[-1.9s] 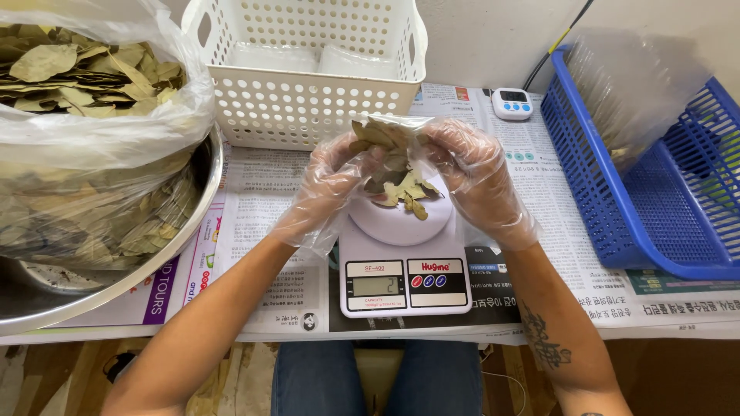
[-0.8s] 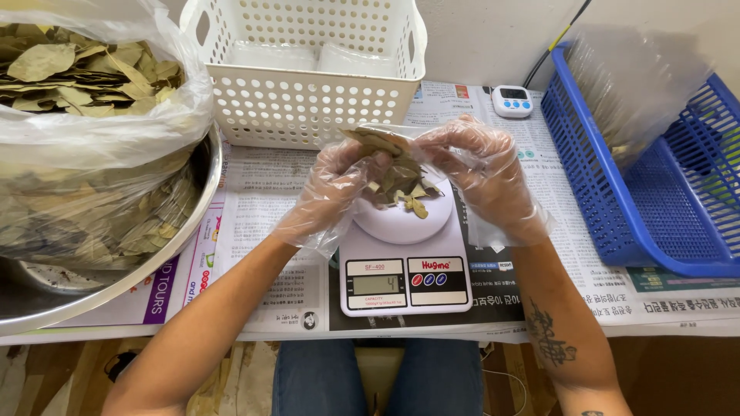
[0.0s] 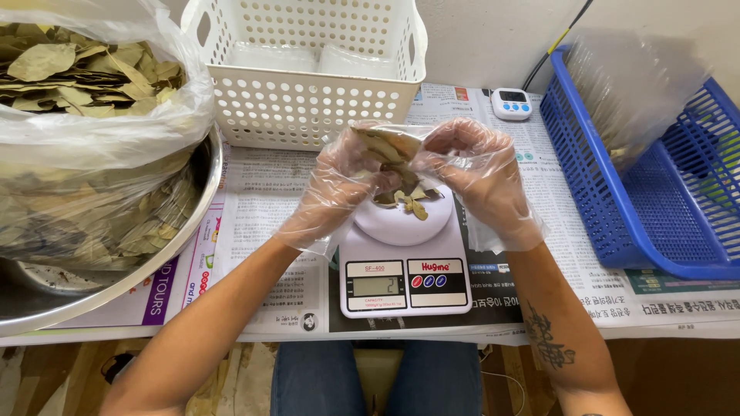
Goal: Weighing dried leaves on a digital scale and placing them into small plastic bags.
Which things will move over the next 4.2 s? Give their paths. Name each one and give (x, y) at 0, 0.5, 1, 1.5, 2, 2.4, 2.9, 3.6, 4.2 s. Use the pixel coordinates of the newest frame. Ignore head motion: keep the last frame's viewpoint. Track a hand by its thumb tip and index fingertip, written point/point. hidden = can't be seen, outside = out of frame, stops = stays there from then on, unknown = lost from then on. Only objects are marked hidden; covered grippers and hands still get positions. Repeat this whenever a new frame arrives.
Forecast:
small clear plastic bag of dried leaves: (390, 156) (393, 159) (392, 151) (373, 130) (387, 117) (387, 121) (385, 134) (374, 141) (375, 130)
left hand: (413, 172)/(407, 146) (415, 176)/(401, 142) (413, 154)/(405, 126) (379, 142)/(371, 118) (374, 153)/(375, 132) (378, 155)/(375, 130) (394, 155)/(386, 131) (395, 156)/(387, 135) (394, 155)/(391, 124)
right hand: (409, 155)/(420, 146) (410, 159)/(414, 152) (412, 143)/(415, 137) (382, 104)/(382, 101) (387, 81)/(401, 68) (405, 80)/(404, 67) (429, 113)/(382, 123) (387, 148)/(370, 126) (384, 95)/(387, 88)

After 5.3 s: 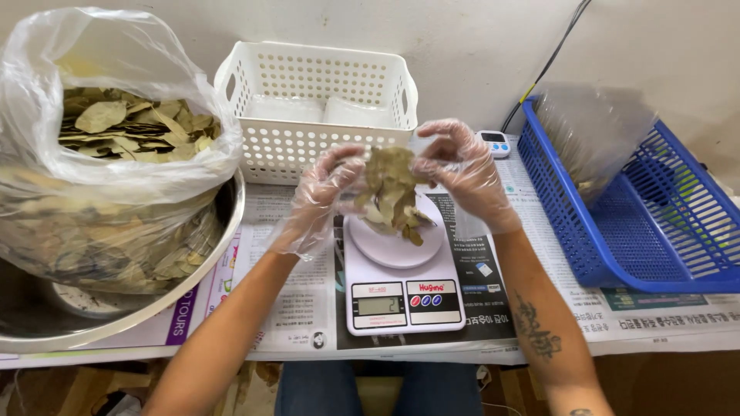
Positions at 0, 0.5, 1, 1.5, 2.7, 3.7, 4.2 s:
small clear plastic bag of dried leaves: (390, 183) (385, 185) (389, 189) (390, 181) (695, 165) (678, 151) (630, 154)
left hand: (365, 166)/(363, 147) (386, 173)/(382, 167) (395, 171)/(393, 163) (378, 161)/(395, 159) (683, 145)/(682, 149) (669, 117)/(675, 121) (643, 111)/(636, 112)
right hand: (408, 166)/(417, 133) (403, 184)/(416, 144) (408, 175)/(421, 152) (388, 195)/(385, 172) (725, 192)/(733, 171) (710, 158)/outside (620, 187)/(614, 179)

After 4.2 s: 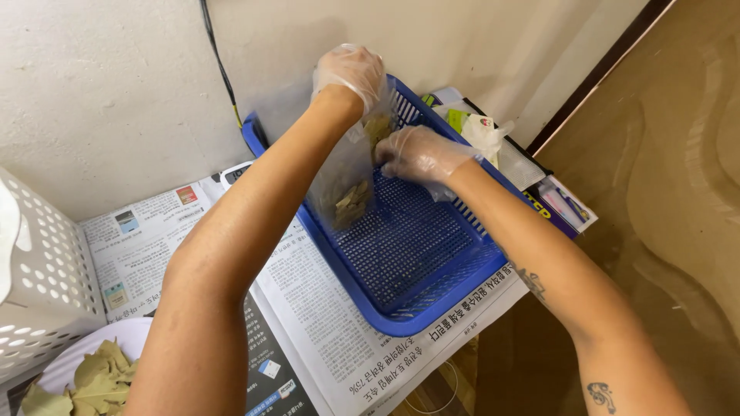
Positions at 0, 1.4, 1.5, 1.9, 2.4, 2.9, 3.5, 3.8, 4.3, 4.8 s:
left hand: (366, 80)/(365, 81) (380, 170)/(382, 80) (343, 201)/(342, 111) (37, 358)/(16, 270) outside outside outside outside outside outside
right hand: (384, 174)/(379, 164) (375, 143)/(385, 140) (385, 123)/(391, 129) (249, 263)/(265, 256) (0, 286)/(12, 290) (8, 244)/(29, 229) outside outside outside outside

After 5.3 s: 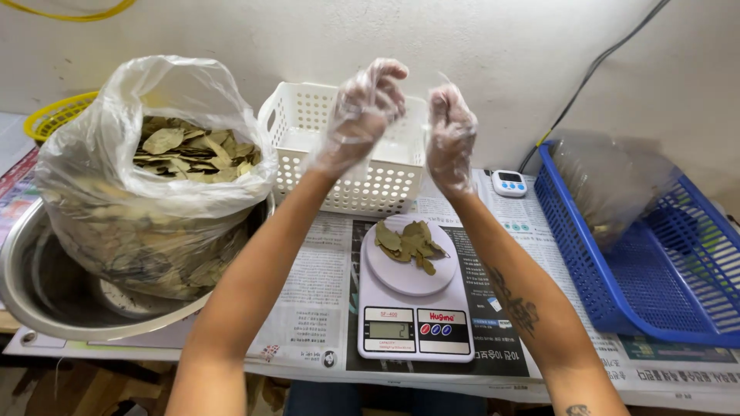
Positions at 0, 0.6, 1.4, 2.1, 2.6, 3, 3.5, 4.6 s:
empty small clear plastic bag: (423, 116) (441, 169) (436, 164) (427, 209) (425, 219) (420, 214) (426, 210) (414, 210)
left hand: (400, 98)/(402, 74) (435, 176)/(423, 174) (410, 171)/(400, 170) (423, 213)/(412, 204) (427, 210)/(414, 216) (424, 209)/(403, 207) (401, 195)/(394, 219) (408, 198)/(384, 143)
right hand: (441, 93)/(432, 114) (452, 173)/(456, 183) (450, 185)/(444, 191) (448, 194)/(446, 198) (438, 202)/(436, 225) (436, 206)/(444, 202) (435, 205)/(442, 205) (515, 188)/(431, 164)

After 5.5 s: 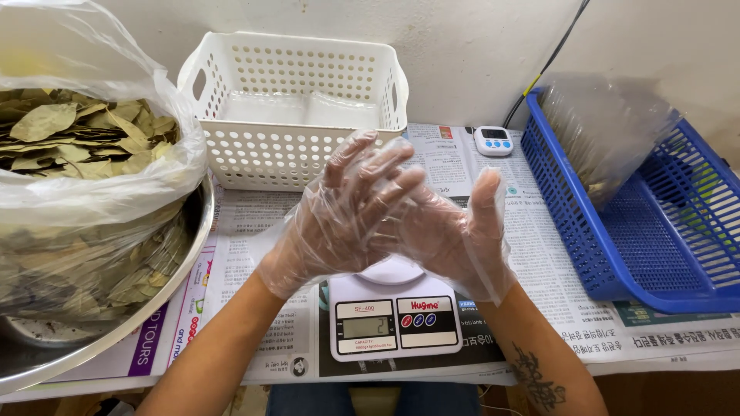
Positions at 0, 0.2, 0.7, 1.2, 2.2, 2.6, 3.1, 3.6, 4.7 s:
empty small clear plastic bag: (393, 208) (398, 205) (385, 199) (353, 141) (368, 169) (380, 180) (393, 221) (389, 220) (356, 164)
left hand: (416, 240)/(417, 172) (410, 247)/(436, 199) (395, 215)/(408, 163) (367, 171)/(331, 98) (355, 192)/(366, 124) (364, 196)/(381, 137) (399, 219)/(428, 186) (395, 238)/(414, 184) (347, 179)/(340, 117)
right hand: (495, 172)/(367, 160) (486, 170)/(379, 192) (475, 195)/(374, 169) (481, 171)/(446, 168) (405, 205)/(415, 178) (386, 223)/(379, 183) (452, 192)/(365, 192) (452, 187)/(363, 184) (397, 173)/(391, 161)

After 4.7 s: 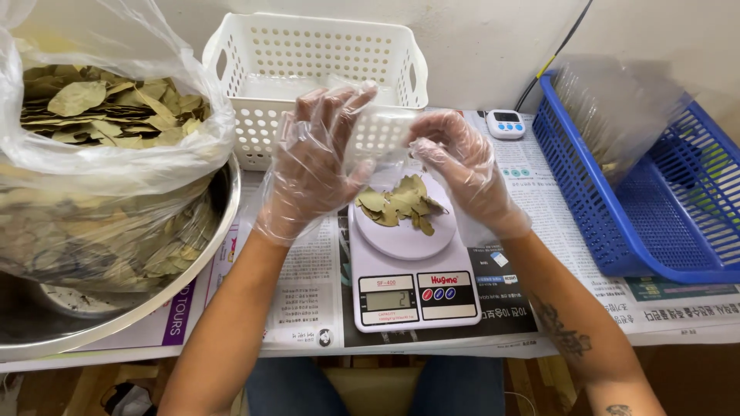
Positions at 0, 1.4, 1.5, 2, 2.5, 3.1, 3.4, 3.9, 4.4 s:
empty small clear plastic bag: (379, 136) (412, 162) (414, 159) (429, 169) (424, 176) (442, 154) (448, 138) (439, 122) (432, 191)
left hand: (368, 153)/(365, 89) (405, 173)/(419, 114) (409, 179)/(426, 124) (412, 197)/(439, 141) (417, 200)/(433, 126) (466, 223)/(438, 165) (434, 205)/(424, 167) (452, 235)/(455, 172) (406, 164)/(449, 149)
right hand: (419, 145)/(413, 133) (421, 171)/(418, 158) (422, 166)/(419, 153) (407, 170)/(408, 155) (442, 209)/(413, 159) (448, 162)/(468, 190) (445, 159)/(455, 187) (460, 141)/(462, 138) (438, 177)/(432, 152)

